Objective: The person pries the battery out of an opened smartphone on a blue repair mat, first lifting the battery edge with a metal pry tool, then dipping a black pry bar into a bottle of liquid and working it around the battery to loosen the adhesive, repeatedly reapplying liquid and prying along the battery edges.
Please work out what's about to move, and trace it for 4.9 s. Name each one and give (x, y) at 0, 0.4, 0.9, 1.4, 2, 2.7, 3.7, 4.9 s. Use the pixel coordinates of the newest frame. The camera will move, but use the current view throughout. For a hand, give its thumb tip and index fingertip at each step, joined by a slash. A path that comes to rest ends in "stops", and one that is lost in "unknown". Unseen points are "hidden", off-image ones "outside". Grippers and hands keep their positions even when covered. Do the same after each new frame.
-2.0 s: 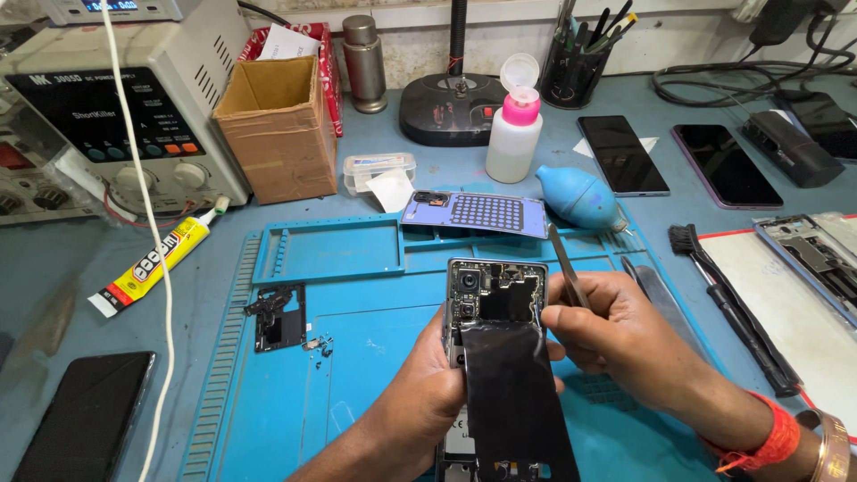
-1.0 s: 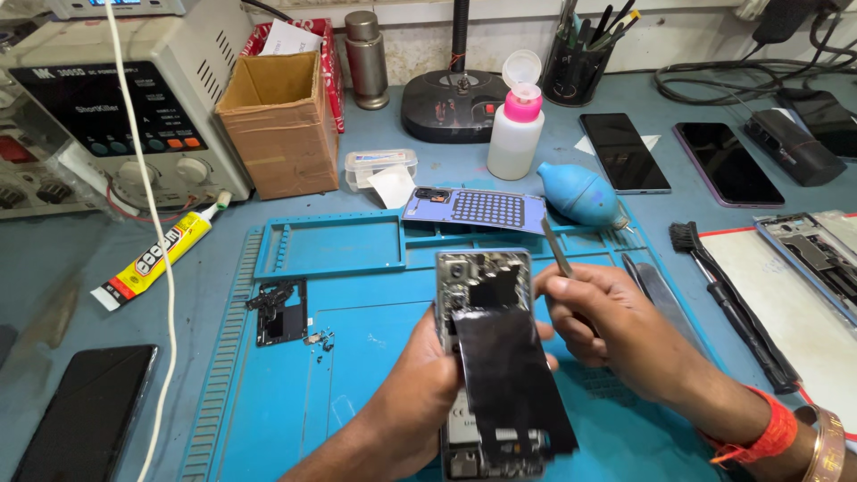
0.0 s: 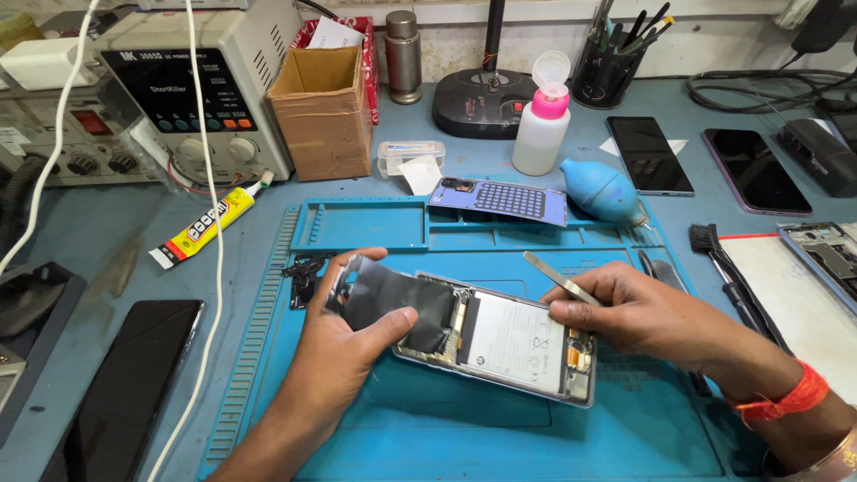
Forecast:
opened smartphone: (466, 333) (482, 355) (465, 375) (450, 375) (454, 378) (457, 373) stops
metal tweezers: (569, 285) (564, 297) (516, 345) (480, 346) (482, 346) (468, 348) (436, 332) (474, 351)
left hand: (414, 314)/(390, 253) (413, 353)/(424, 307) (426, 393)/(445, 358) (410, 424)/(411, 356) (407, 422)/(408, 351) (378, 353)/(391, 331) (374, 350)/(389, 332) (373, 347)/(388, 326)
right hand: (557, 309)/(539, 320) (545, 320)/(541, 319) (505, 370)/(495, 349) (484, 360)/(434, 346) (488, 357)/(448, 347) (479, 363)/(443, 358) (454, 346)/(458, 342) (488, 361)/(440, 351)

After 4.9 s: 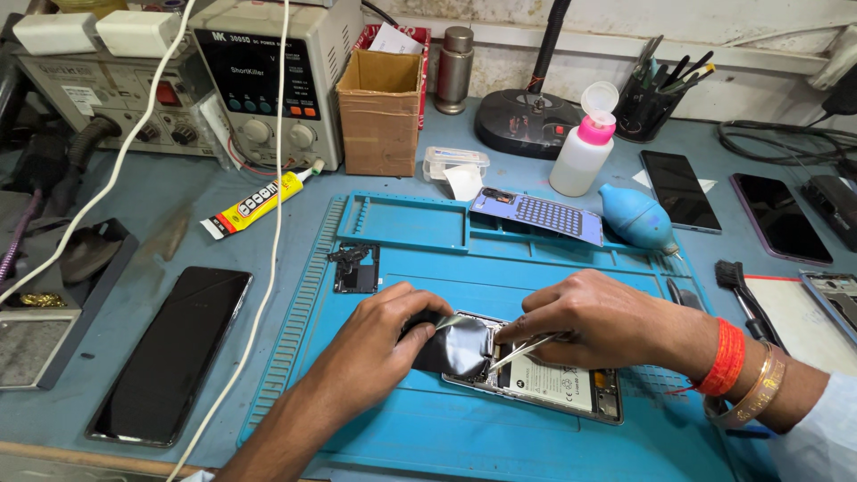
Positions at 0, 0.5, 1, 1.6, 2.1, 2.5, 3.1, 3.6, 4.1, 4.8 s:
metal tweezers: (526, 348) (527, 348) (512, 351) (516, 373) (496, 347) (527, 353) (538, 363) (535, 361) (536, 366) (527, 359)
right hand: (539, 360)/(492, 344) (543, 361)/(512, 349) (530, 360)/(500, 351) (534, 368)/(505, 353) (519, 366)/(505, 353) (542, 365)/(513, 345) (553, 369)/(501, 345) (552, 367)/(494, 340) (553, 371)/(500, 341) (547, 368)/(510, 346)

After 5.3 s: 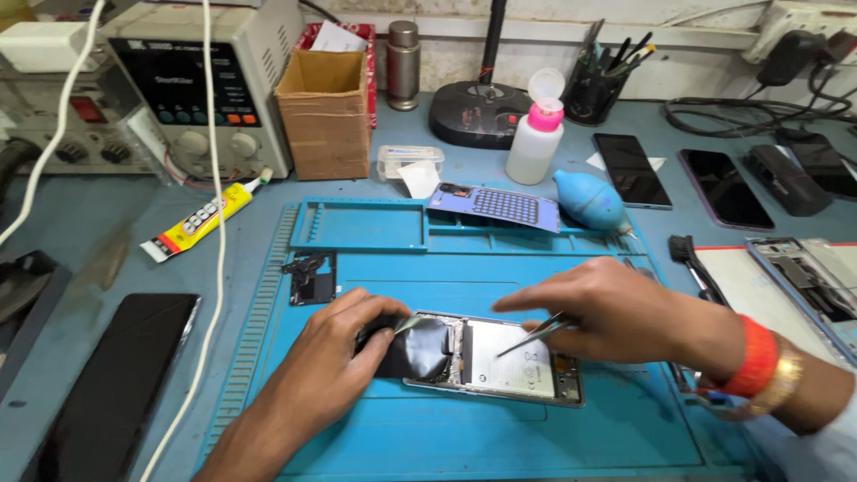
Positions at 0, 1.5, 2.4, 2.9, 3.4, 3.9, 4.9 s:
metal tweezers: (536, 335) (577, 283) stops
left hand: (389, 334)/(403, 313) (460, 413)/(468, 322) (458, 410)/(465, 317) (456, 411)/(465, 323) (467, 411)/(470, 320) (464, 409)/(467, 322) (453, 413)/(461, 327)
right hand: (546, 341)/(495, 308) (566, 341)/(555, 328) (549, 341)/(551, 327) (564, 339)/(553, 328) (541, 336)/(542, 321) (577, 351)/(569, 339) (562, 359)/(571, 362)

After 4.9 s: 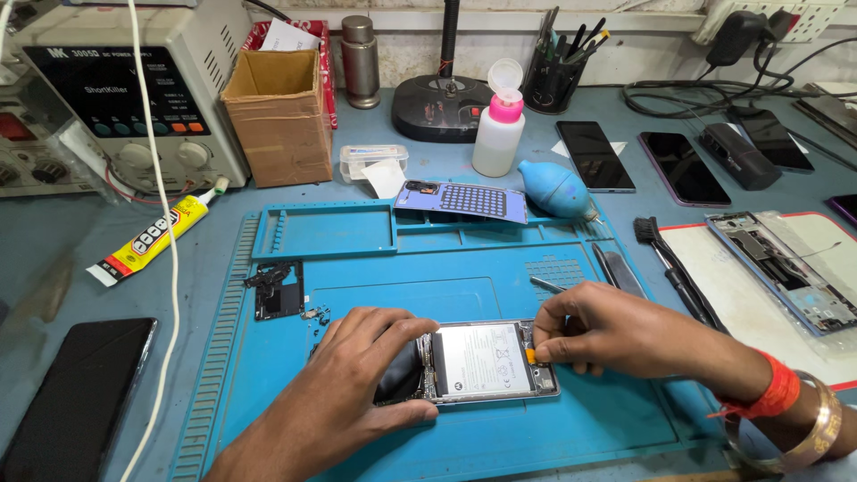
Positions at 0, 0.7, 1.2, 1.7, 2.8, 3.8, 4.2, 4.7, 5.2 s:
opened smartphone: (447, 363) (449, 361) (446, 363) (441, 367) (439, 374) (454, 388) stops
plastic bottle with pink flip cap: (497, 135) (497, 135) (497, 135) (497, 135) (491, 126) (478, 257) (470, 260) (466, 284) (470, 289)
black pry bar: (603, 265) (603, 265) (603, 265) (603, 265) (603, 265) (603, 265) (603, 265) (625, 357) (695, 361)
left hand: (425, 424)/(429, 333) (432, 422)/(434, 328) (425, 420)/(426, 332) (431, 417)/(428, 334) (428, 418)/(414, 356) (494, 295)/(431, 186) (473, 293)/(452, 221) (474, 319)/(452, 237) (485, 317)/(460, 234)
right hand: (532, 358)/(543, 358) (518, 355)/(513, 330) (542, 360)/(526, 315) (659, 273)/(654, 239) (479, 141)/(495, 107) (593, 273)/(633, 271) (593, 277)/(620, 282) (601, 265)/(614, 277) (664, 246)/(654, 248)

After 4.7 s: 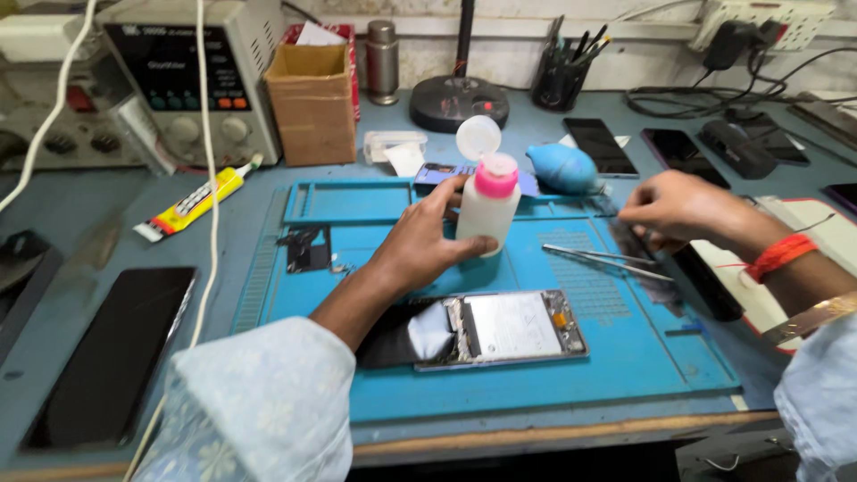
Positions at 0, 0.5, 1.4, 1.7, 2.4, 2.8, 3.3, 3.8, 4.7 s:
black pry bar: (636, 248) (688, 189) (560, 120) (562, 125) (556, 108) (558, 103) (558, 117) (552, 136) (556, 264)
left hand: (493, 249)/(473, 180) (503, 247)/(480, 178) (505, 246)/(477, 178) (504, 249)/(483, 177) (505, 247)/(486, 177) (505, 246)/(484, 174) (500, 247)/(479, 182) (462, 323)/(452, 248) (447, 363)/(487, 280)
right hand: (611, 219)/(624, 232) (670, 181)/(661, 187) (553, 110)/(557, 118) (551, 114)/(556, 121) (547, 102)/(553, 105) (546, 100)/(552, 99) (546, 111)/(543, 124) (550, 120)/(544, 134) (549, 261)/(549, 261)

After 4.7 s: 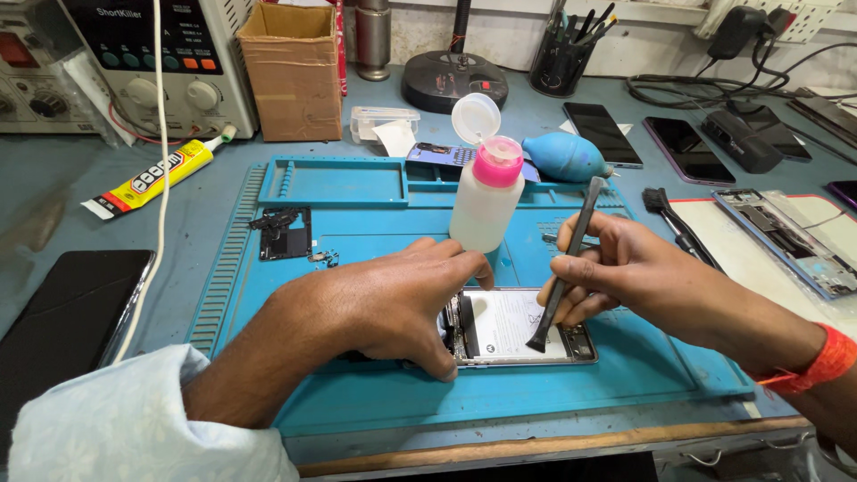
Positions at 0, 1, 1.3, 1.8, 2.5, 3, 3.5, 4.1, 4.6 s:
black pry bar: (566, 264) (513, 280) (547, 278) (645, 96) (564, 124) (589, 221) (587, 264) (585, 261) (524, 272)
left hand: (440, 381)/(488, 282) (441, 381)/(469, 290) (440, 382)/(481, 286) stops
right hand: (559, 261)/(558, 260) (501, 320)/(496, 284) (530, 316)/(543, 290) (627, 98)/(632, 91) (566, 102)/(562, 118) (593, 203)/(590, 216) (585, 269)/(582, 259) (574, 291)/(577, 261) (505, 312)/(515, 273)

